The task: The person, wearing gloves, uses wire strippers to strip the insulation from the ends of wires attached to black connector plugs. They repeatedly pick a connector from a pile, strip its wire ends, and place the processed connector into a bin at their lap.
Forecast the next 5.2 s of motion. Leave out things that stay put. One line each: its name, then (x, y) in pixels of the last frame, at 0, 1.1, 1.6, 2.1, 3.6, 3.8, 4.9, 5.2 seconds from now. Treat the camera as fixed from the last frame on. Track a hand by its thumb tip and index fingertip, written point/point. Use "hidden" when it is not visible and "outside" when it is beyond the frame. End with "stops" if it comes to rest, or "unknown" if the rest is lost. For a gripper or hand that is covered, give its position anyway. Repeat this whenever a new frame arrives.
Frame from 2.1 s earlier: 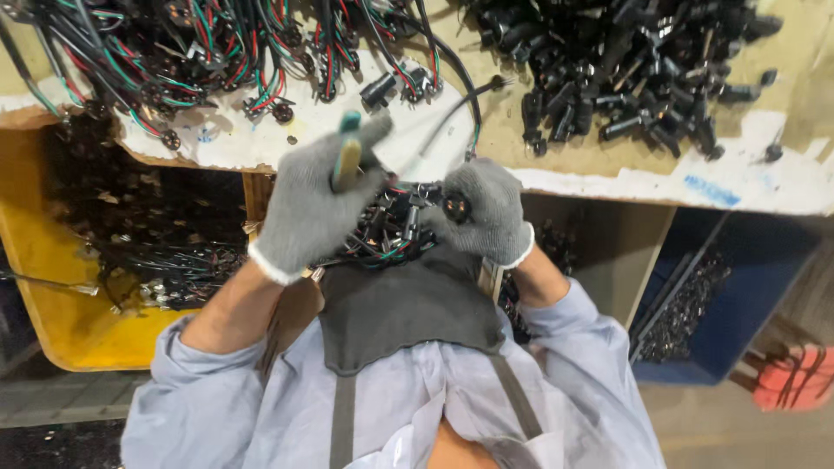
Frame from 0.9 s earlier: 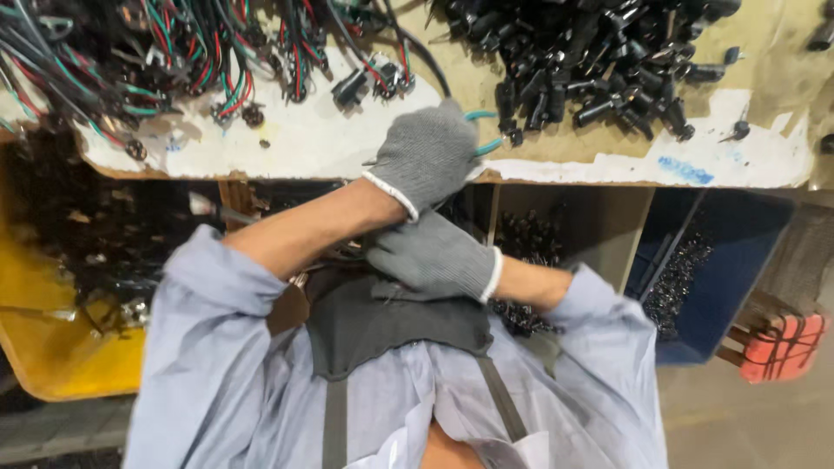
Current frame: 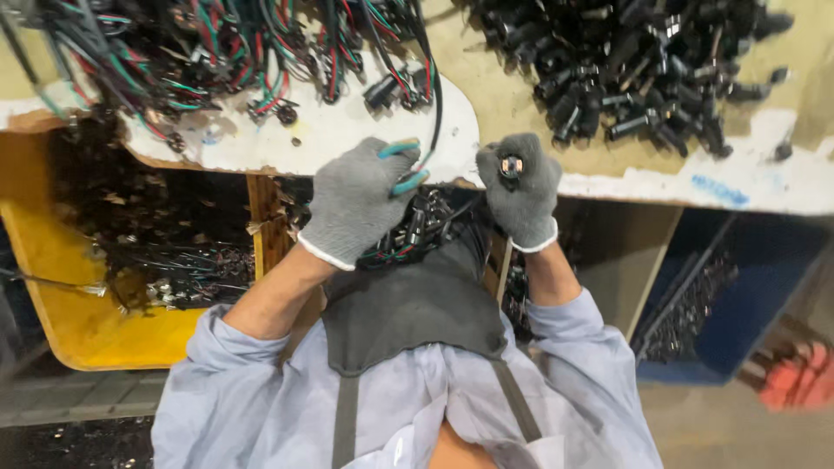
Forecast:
teal and yellow handled pliers: (401, 167) (407, 155) (412, 157) (236, 197) (337, 99) (307, 98) (494, 410) (454, 64)
black cylindrical connector: (511, 168) (449, 210) (458, 205) (449, 219) hidden hidden hidden hidden
black cable with colored wires: (437, 98) (465, 113) (469, 110) (472, 126) hidden hidden hidden hidden
black cylindrical connector: hidden hidden hidden hidden (486, 120) (433, 190) hidden hidden
black cable with colored wires: hidden hidden hidden hidden (360, 23) (363, 42) (338, 212) hidden
left hand: (414, 175)/(413, 156) (428, 194)/(423, 189) (439, 195)/(434, 194) (345, 210)/(343, 202) (353, 106)/(344, 88) (345, 111)/(343, 90) (469, 364)/(485, 346) (471, 88)/(443, 86)
right hand: (476, 151)/(495, 151) (424, 245)/(447, 193) (436, 242)/(459, 185) (423, 241)/(445, 206) (477, 123)/(467, 105) (407, 196)/(428, 174) (396, 268)/(394, 247) (395, 284)/(385, 233)

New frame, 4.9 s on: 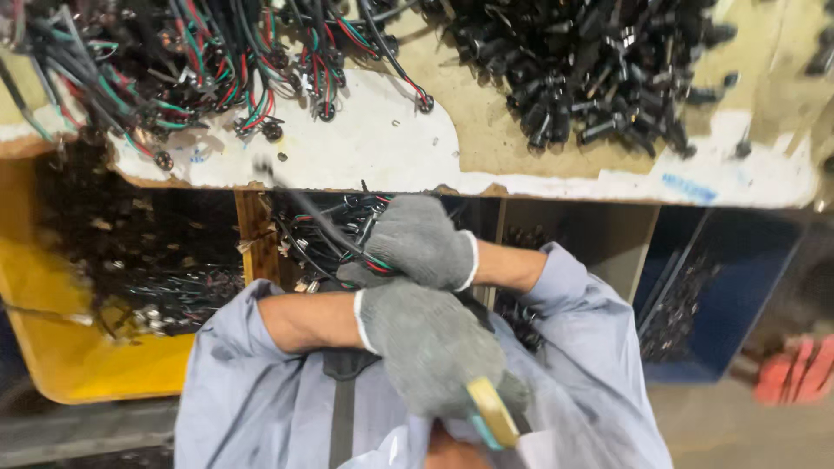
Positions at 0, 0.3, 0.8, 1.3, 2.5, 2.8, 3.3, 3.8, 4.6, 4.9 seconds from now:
teal and yellow handled pliers: (489, 412) (431, 79) (345, 131) (373, 126) (396, 207) (323, 121) (352, 99) (336, 81) (217, 177) (374, 206)
black cable with colored wires: hidden hidden (337, 57) (361, 58) (254, 235) hidden hidden hidden hidden hidden
black cylindrical connector: hidden hidden hidden hidden hidden (520, 120) (526, 135) (438, 204) (424, 223) (428, 233)
black cable with colored wires: hidden hidden hidden hidden hidden (334, 57) (352, 30) (357, 26) (436, 137) (424, 152)
left hand: (461, 367)/(476, 348) (448, 101)/(422, 101) (357, 141)/(356, 129) (391, 153)/(381, 124) (423, 236)/(410, 226) (337, 119)/(322, 116) (372, 126)/(350, 101) (356, 104)/(351, 86) (359, 183)/(354, 168) (406, 233)/(395, 222)
right hand: (385, 276)/(382, 256) (384, 291)/(373, 241) (520, 107)/(520, 85) (496, 112)/(532, 101) (395, 286)/(378, 252) (483, 121)/(515, 108) (517, 134)/(538, 98) (407, 219)/(415, 170) (393, 251)/(414, 213) (413, 280)/(415, 218)

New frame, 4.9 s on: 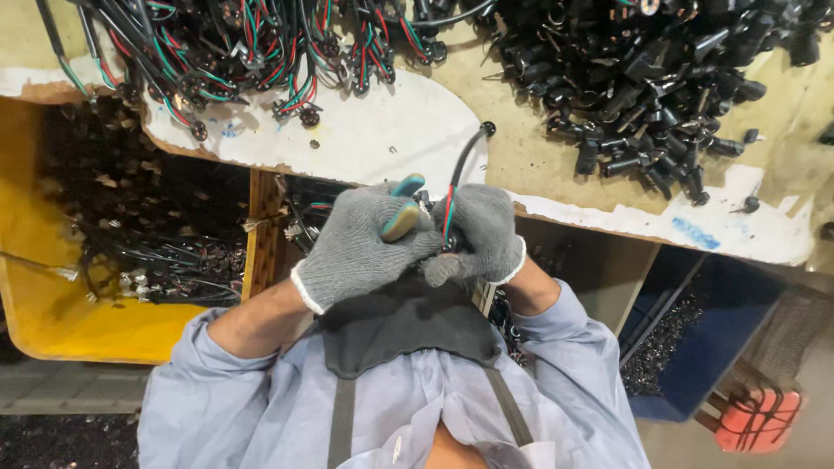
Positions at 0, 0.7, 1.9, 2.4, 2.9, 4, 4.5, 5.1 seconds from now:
teal and yellow handled pliers: (403, 208) (322, 250) (358, 105) (402, 145) (395, 134) (403, 186) (399, 187) (241, 156)
black cable with colored wires: (460, 163) (443, 167) hidden hidden hidden hidden hidden hidden
black cylindrical connector: hidden hidden hidden hidden (469, 107) (437, 223) (446, 220) (445, 221)
black cable with colored wires: hidden hidden hidden (392, 68) (396, 61) (459, 144) (467, 166) (472, 146)
left hand: (430, 240)/(421, 227) (415, 291)/(415, 274) (388, 118)/(366, 115) (411, 154)/(404, 144) (396, 145)/(395, 129) (421, 208)/(436, 168) (431, 214)/(439, 187) (392, 217)/(386, 194)
right hand: (429, 287)/(438, 225) (425, 257)/(435, 232) (545, 118)/(549, 93) (530, 115)/(530, 91) (458, 127)/(475, 97) (414, 261)/(415, 197) (416, 242)/(415, 190) (407, 236)/(433, 207)

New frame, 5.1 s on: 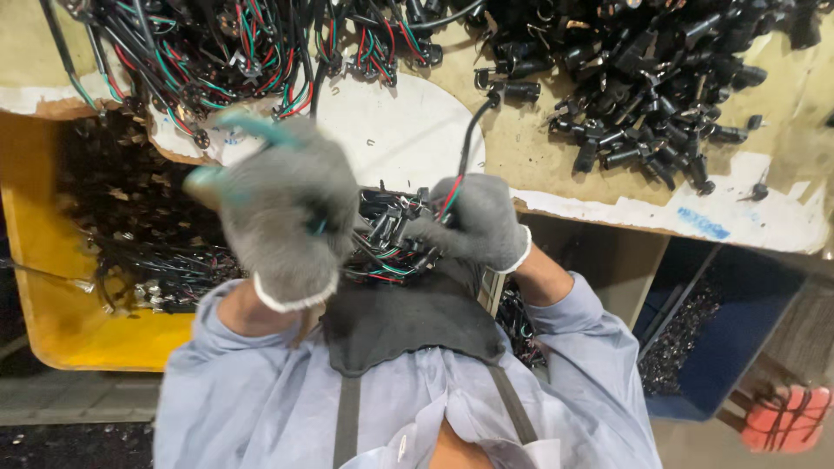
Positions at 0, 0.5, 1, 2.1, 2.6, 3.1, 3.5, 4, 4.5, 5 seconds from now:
teal and yellow handled pliers: (238, 159) (347, 178) (344, 136) (306, 125) (373, 126) (395, 153) (384, 174) (429, 345) (298, 5) hidden
black cylindrical connector: hidden hidden hidden (441, 185) (456, 179) (442, 182) (421, 194) hidden hidden hidden
black cable with colored wires: hidden hidden (333, 83) (356, 78) (340, 91) (320, 107) (417, 108) (369, 144) (392, 138) (393, 160)
left hand: (388, 214)/(381, 191) (379, 218)/(366, 220) (367, 171)/(344, 155) (345, 154)/(345, 128) (383, 149)/(370, 123) (423, 184)/(431, 155) (410, 186)/(428, 155) (442, 323)/(445, 323) (372, 25)/(323, 34) outside
right hand: (407, 235)/(432, 206) (406, 311)/(388, 249) (512, 111)/(529, 88) (413, 188)/(433, 177) (429, 172)/(445, 166) (412, 211)/(416, 143) (397, 221)/(414, 183) (394, 261)/(385, 231) (438, 218)/(423, 206) (421, 244)/(418, 233)

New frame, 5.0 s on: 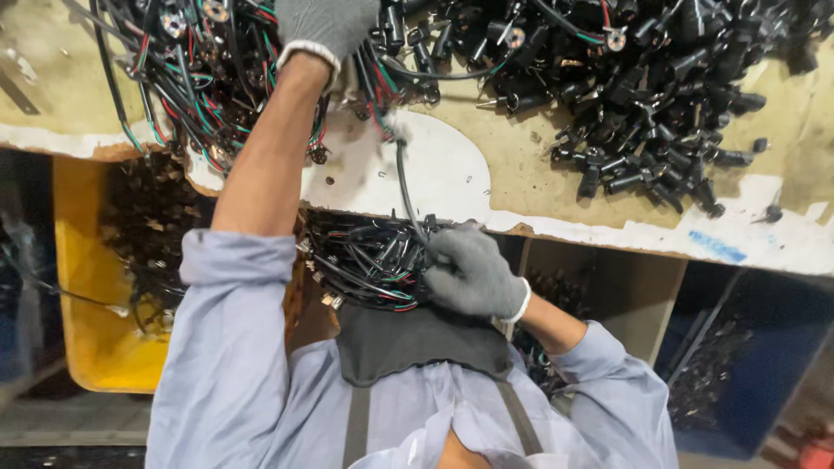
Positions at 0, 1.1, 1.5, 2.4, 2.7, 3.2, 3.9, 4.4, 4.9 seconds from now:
teal and yellow handled pliers: hidden (362, 150) (364, 180) (316, 166) (362, 215) (245, 268) (367, 164) (392, 155) (405, 216)
black cylindrical connector: hidden hidden hidden (565, 179) (449, 243) (445, 272) hidden hidden hidden
black cable with colored wires: hidden (388, 75) (392, 114) (374, 123) (426, 177) (450, 184) hidden hidden hidden
black cylindrical connector: hidden hidden hidden hidden hidden hidden hidden (549, 177) (452, 252)
black cable with colored wires: hidden hidden hidden hidden (384, 120) (384, 120) (386, 118) (396, 106) (446, 169)
left hand: (399, 14)/(354, 11) (396, 165)/(383, 156) (375, 189)/(372, 168) (351, 176)/(345, 149) (402, 239)/(402, 207) (361, 280)/(363, 246) (376, 180)/(370, 169) (398, 174)/(388, 164) (435, 246)/(442, 214)

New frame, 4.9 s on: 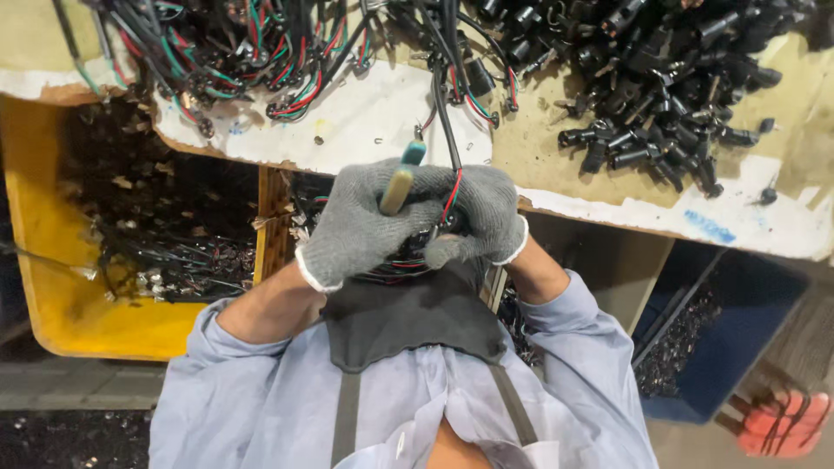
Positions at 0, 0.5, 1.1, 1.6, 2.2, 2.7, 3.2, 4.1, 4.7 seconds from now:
teal and yellow handled pliers: (401, 180) (353, 283) (388, 130) (381, 118) (402, 185) (351, 364) (283, 117) (414, 139) (409, 169)
black cable with colored wires: (447, 130) (385, 158) hidden hidden hidden hidden hidden hidden hidden
black cylindrical connector: (478, 76) (478, 76) (481, 77) (538, 137) (454, 216) hidden hidden hidden hidden
black cable with colored wires: hidden hidden hidden (425, 61) (465, 118) (382, 179) (321, 209) hidden hidden
black cylindrical connector: hidden hidden hidden hidden hidden hidden hidden (545, 163) (456, 219)
black cable with colored wires: hidden hidden hidden hidden hidden hidden hidden (418, 76) (428, 129)
left hand: (432, 214)/(441, 180) (422, 318)/(433, 302) (405, 147)/(402, 139) (396, 139)/(397, 116) (433, 210)/(440, 187) (404, 379)/(437, 351) (304, 140)/(292, 133) (419, 169)/(411, 145) (445, 209)/(456, 186)
right hand: (426, 260)/(421, 180) (408, 267)/(410, 239) (457, 88)/(483, 73) (503, 118)/(532, 112) (417, 241)/(434, 195) (423, 276)/(429, 256) (411, 306)/(400, 261) (514, 135)/(538, 133) (428, 253)/(431, 177)

